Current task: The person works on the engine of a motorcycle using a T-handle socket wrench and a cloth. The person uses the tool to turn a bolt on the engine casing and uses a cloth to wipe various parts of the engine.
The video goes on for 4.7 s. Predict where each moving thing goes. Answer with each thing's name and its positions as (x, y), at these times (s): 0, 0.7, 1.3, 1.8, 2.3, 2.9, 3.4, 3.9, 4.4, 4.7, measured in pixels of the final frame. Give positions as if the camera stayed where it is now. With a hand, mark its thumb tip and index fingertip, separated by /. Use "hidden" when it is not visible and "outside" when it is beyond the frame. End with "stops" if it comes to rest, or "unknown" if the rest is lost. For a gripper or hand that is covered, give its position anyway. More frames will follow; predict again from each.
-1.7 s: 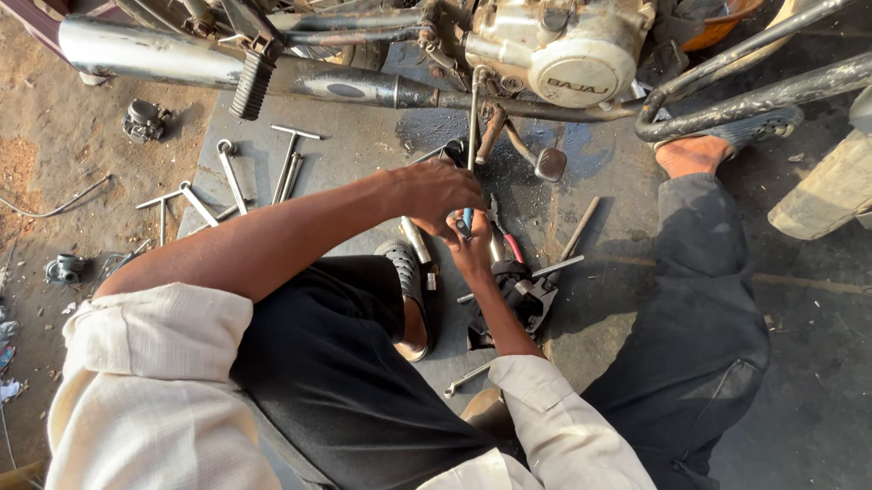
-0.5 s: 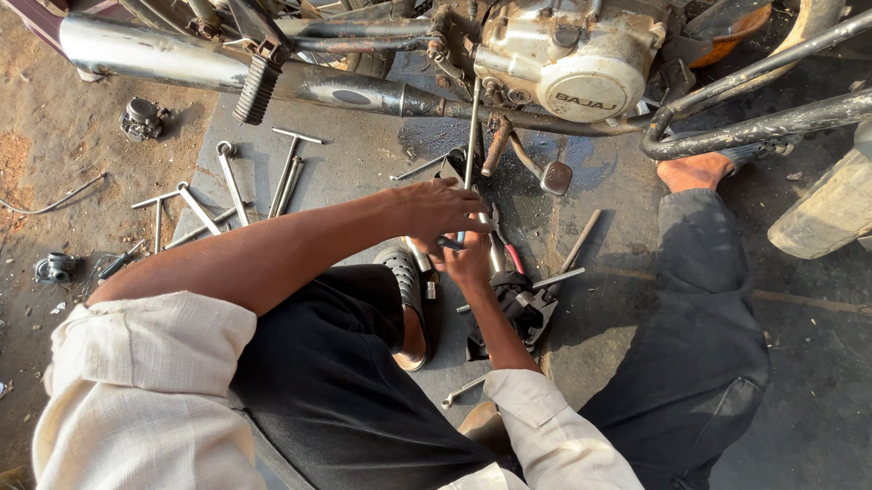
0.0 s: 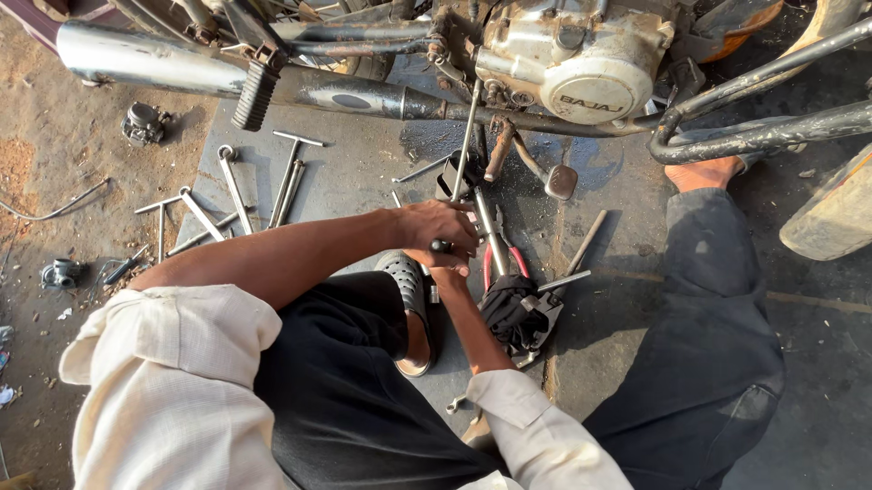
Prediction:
T-handle socket wrench with blue grip: (461, 174) (462, 193) (492, 194) (495, 192) (490, 193) (492, 195) (491, 197) (487, 200) (472, 205) (484, 213)
left hand: (462, 270)/(472, 251) (459, 292)/(479, 274) (474, 281)/(510, 266) (469, 293)/(515, 269) (455, 284)/(518, 270) (468, 285)/(522, 274) (499, 282)/(496, 273) (480, 279)/(488, 275) (456, 282)/(495, 258) (465, 264)/(499, 234)
right hand: (421, 237)/(434, 219) (431, 266)/(449, 247) (458, 256)/(465, 244) (470, 254)/(478, 243) (490, 244)/(478, 237) (467, 256)/(473, 243) (451, 249)/(458, 239) (442, 245)/(450, 237) (441, 262)/(451, 254) (451, 267)/(457, 261)

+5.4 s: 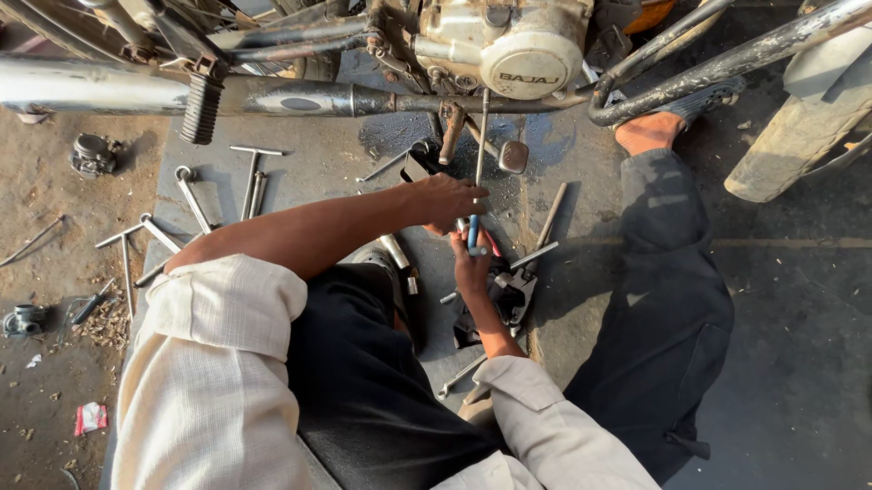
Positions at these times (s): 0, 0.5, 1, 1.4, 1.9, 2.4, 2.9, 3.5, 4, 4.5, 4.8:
T-handle socket wrench with blue grip: (480, 177) (479, 175) (486, 180) (480, 179) (518, 204) (525, 179) (530, 174) (528, 172) (523, 176) (521, 178) (516, 175)
left hand: (449, 228)/(484, 214) (445, 235)/(489, 214) (492, 272)/(490, 262) (479, 261)/(489, 257) (468, 205)/(480, 179) (454, 185)/(456, 160) (457, 180)/(462, 158) (453, 182)/(450, 161) (469, 183)/(469, 158) (490, 213)/(504, 200) (491, 229)/(511, 213)
right hand: (454, 235)/(462, 241) (462, 229)/(462, 230) (460, 224)/(459, 229) (461, 234)/(461, 237) (488, 257)/(495, 262) (501, 229)/(508, 234) (508, 225)/(516, 229) (506, 221)/(509, 224) (503, 226)/(508, 229) (499, 225)/(502, 232) (492, 226)/(495, 223)

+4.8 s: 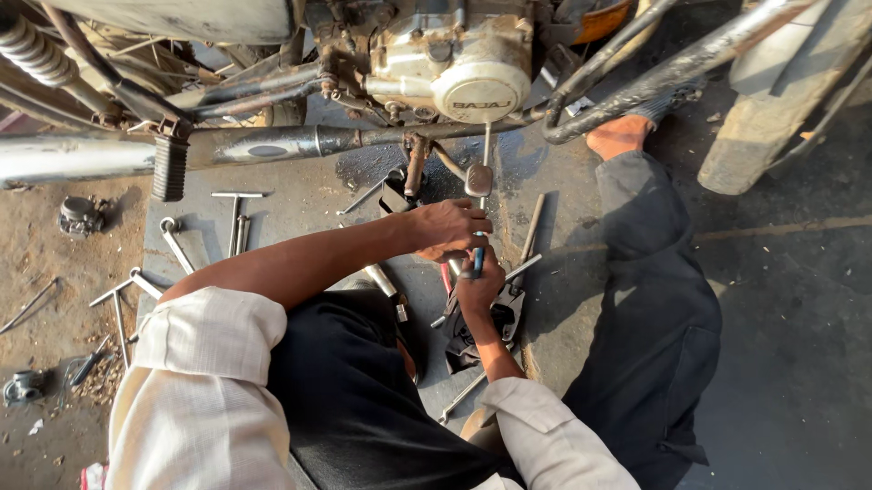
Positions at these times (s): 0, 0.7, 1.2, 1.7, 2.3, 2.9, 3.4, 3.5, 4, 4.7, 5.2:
T-handle socket wrench with blue grip: (482, 204) (483, 210) (494, 209) (488, 210) (488, 210) (535, 172) (532, 182) (530, 185) (529, 192) stops
left hand: (462, 261)/(480, 243) (460, 251)/(495, 235) (507, 298)/(539, 265) (506, 306)/(525, 269) (518, 303)/(520, 270) (528, 243)/(536, 215) (528, 246)/(529, 219) (527, 250)/(531, 221) (511, 263)/(544, 225) (551, 314)/(581, 256) (548, 308)/(568, 258)
right hand: (467, 255)/(469, 252) (457, 258)/(468, 270) (469, 249)/(471, 247) (483, 251)/(472, 244) (510, 257)/(486, 242) (507, 239)/(514, 240) (508, 245)/(512, 244) (511, 245)/(515, 248) (513, 253)/(521, 240) (492, 259)/(502, 238) (493, 255)/(505, 237)

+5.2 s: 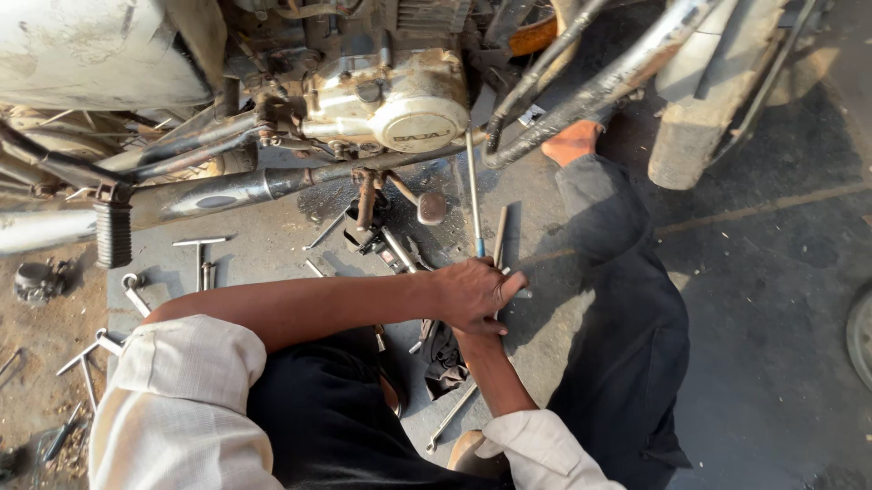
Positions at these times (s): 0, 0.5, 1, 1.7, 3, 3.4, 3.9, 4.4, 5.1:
T-handle socket wrench with blue grip: (476, 218) (475, 219) (464, 198) (467, 188) (459, 192) (461, 193) (457, 197) (494, 278) (443, 246)
black cloth rag: (444, 357) (444, 357) (444, 357) (444, 357) (444, 357) (444, 357) (444, 357) (444, 357) (428, 311)
left hand: (501, 333)/(515, 282) (491, 309)/(505, 262) (470, 269)/(484, 223) (460, 268)/(492, 226) (470, 308)/(509, 300) (467, 314)/(512, 298) (479, 309)/(516, 291) (403, 280)/(418, 251) (410, 288)/(422, 249)
right hand: (452, 279)/(462, 260) (471, 264)/(479, 251) (459, 257)/(470, 266) (478, 259)/(482, 260) (458, 273)/(471, 263) (462, 268)/(476, 252) (470, 276)/(478, 256) (518, 319)/(518, 293) (457, 277)/(459, 281)

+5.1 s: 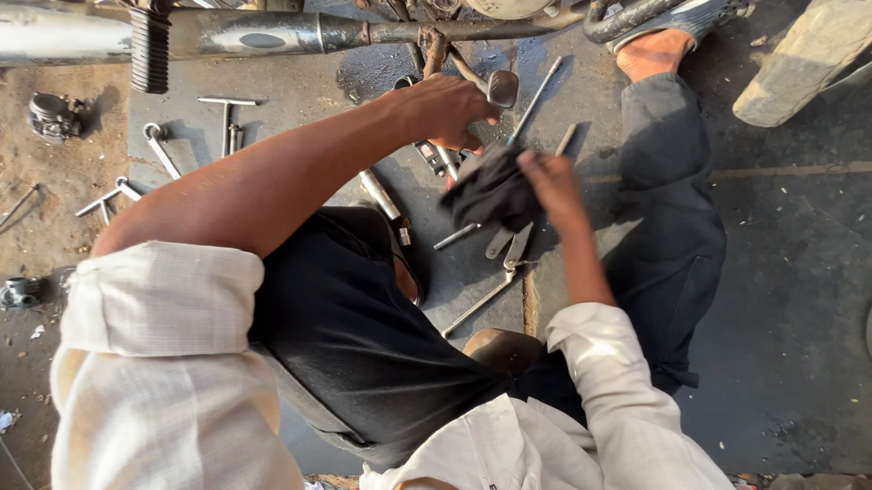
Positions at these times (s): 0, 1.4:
black cloth rag: (493, 188) (551, 104)
left hand: (482, 158)/(499, 120) (553, 183)/(591, 99)
right hand: (521, 163)/(519, 171) (556, 134)/(555, 117)

